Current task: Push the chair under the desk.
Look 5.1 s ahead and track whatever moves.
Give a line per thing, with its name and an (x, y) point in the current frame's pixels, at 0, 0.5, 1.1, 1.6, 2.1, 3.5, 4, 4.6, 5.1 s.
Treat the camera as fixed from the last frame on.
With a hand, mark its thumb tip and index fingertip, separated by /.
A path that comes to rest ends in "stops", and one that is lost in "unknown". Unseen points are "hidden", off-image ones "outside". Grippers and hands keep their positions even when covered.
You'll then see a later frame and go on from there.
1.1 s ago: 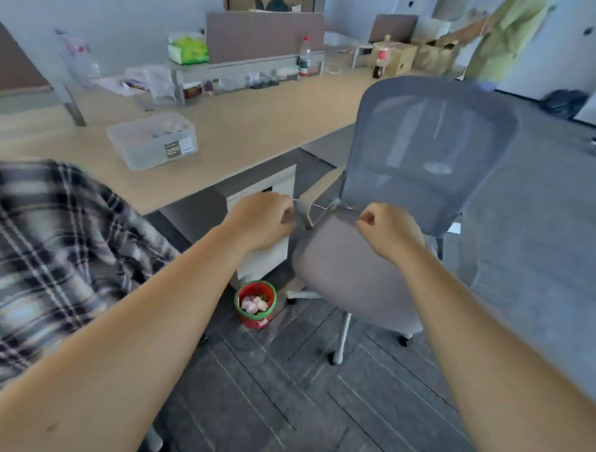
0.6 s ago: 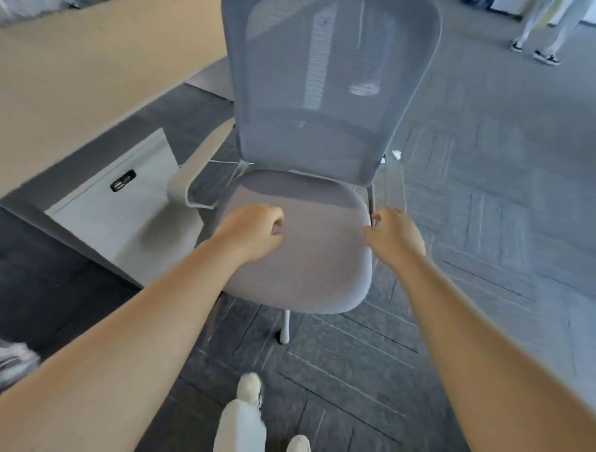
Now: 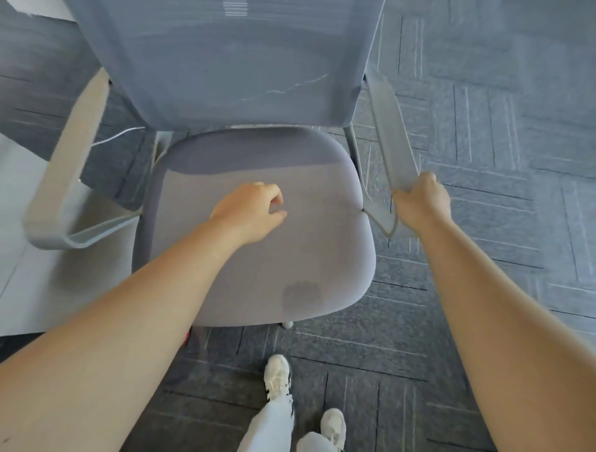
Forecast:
gray mesh office chair: (256, 149) (283, 206) (437, 314) outside outside (594, 0) outside outside outside
left hand: (282, 208)/(276, 201) (284, 292)/(275, 273) (496, 371)/(440, 294) unknown
right hand: (402, 191)/(418, 186) (378, 291)/(367, 291) outside outside outside outside outside outside outside

